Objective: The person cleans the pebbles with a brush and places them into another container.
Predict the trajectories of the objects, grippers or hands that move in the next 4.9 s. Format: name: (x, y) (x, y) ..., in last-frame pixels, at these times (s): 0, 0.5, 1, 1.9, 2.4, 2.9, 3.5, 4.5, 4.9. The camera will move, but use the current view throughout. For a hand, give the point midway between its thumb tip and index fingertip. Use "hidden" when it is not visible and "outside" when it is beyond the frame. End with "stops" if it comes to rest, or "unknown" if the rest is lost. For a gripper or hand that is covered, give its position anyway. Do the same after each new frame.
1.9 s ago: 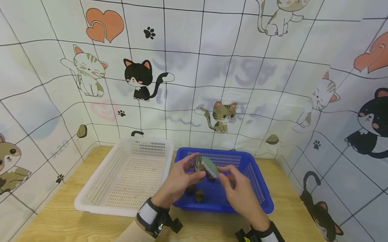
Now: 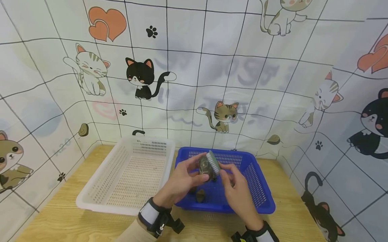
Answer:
green scrub brush: (217, 165) (212, 170) (218, 165) (219, 166) (219, 164) (216, 167) (217, 167) (214, 175) (216, 158)
gray-green veined oval pebble: (205, 167) (202, 167) (206, 167) (205, 164) (209, 168) (203, 164) (203, 163) (201, 158) (207, 168)
left hand: (210, 164) (208, 163) (210, 163) (208, 161) (212, 164) (209, 160) (208, 160) (206, 157) (211, 163)
right hand: (221, 169) (217, 173) (223, 171) (224, 174) (226, 174) (223, 178) (223, 178) (219, 184) (221, 169)

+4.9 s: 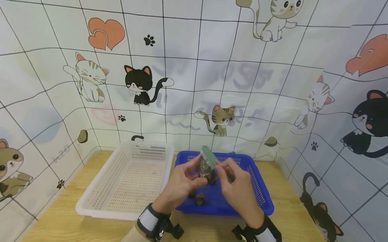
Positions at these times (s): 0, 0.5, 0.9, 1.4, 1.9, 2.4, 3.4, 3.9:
green scrub brush: (214, 161) (226, 163) (227, 167) (228, 168) stops
gray-green veined oval pebble: (206, 170) (200, 165) (191, 165) (173, 158) (157, 153) (159, 160) (159, 170) hidden
left hand: (209, 166) (204, 161) (194, 161) (178, 156) (164, 154) (162, 167) (163, 165) (180, 152)
right hand: (219, 171) (233, 169) (234, 169) (238, 171) stops

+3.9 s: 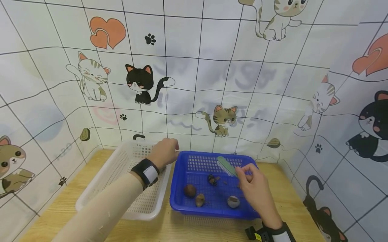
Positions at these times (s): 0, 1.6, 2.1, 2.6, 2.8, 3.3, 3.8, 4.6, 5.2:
green scrub brush: (230, 169) (240, 167) (240, 167) (239, 167) (239, 166) (238, 167) (237, 167) (232, 169) (226, 169)
smooth reddish-brown pebble: (190, 190) hidden hidden hidden (195, 191) (199, 178) (205, 164) (204, 165) (202, 163)
left hand: (180, 152) (196, 189) (200, 187) (197, 190) (196, 190) (204, 177) (212, 168) (207, 161) (203, 158)
right hand: (240, 171) (249, 170) (249, 170) (249, 170) (249, 169) (247, 170) (247, 169) (241, 172) (234, 174)

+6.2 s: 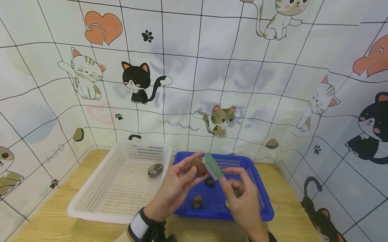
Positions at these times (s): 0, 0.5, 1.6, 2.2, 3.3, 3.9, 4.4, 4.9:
green scrub brush: (218, 172) (219, 171) (215, 173) (215, 173) (212, 173) (211, 175) (213, 174) (214, 171)
smooth reddish-brown pebble: (199, 167) (197, 167) (200, 172) (202, 174) (200, 175) (199, 176) (197, 167) (201, 170)
left hand: (202, 160) (200, 159) (207, 167) (207, 166) (203, 166) (202, 165) (199, 162) (203, 166)
right hand: (223, 176) (226, 176) (220, 180) (219, 179) (219, 183) (216, 184) (219, 183) (220, 181)

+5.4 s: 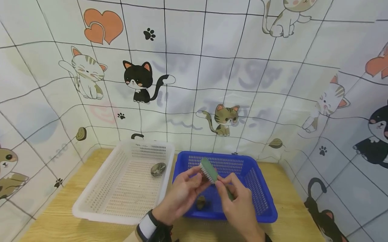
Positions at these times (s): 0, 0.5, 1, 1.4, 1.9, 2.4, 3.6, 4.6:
green scrub brush: (213, 175) (216, 180) (217, 173) (211, 181) (216, 179) (218, 175) (212, 182) (224, 174)
right hand: (220, 185) (221, 191) (221, 184) (216, 191) (221, 191) (224, 186) (216, 195) (231, 186)

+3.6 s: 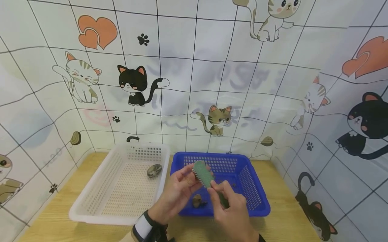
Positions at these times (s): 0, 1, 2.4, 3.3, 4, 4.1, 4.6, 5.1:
green scrub brush: (207, 179) (219, 171) (213, 177) (213, 174) (212, 172) (212, 174) (205, 173) (198, 185)
smooth reddish-brown pebble: (198, 177) (196, 169) (194, 168) (201, 175) (199, 173) (198, 171) (198, 178) hidden
left hand: (204, 168) (200, 167) (200, 167) (204, 170) (203, 170) (201, 169) (203, 174) (198, 175)
right hand: (212, 191) (225, 182) (219, 188) (218, 185) (216, 184) (216, 186) (210, 185) (203, 195)

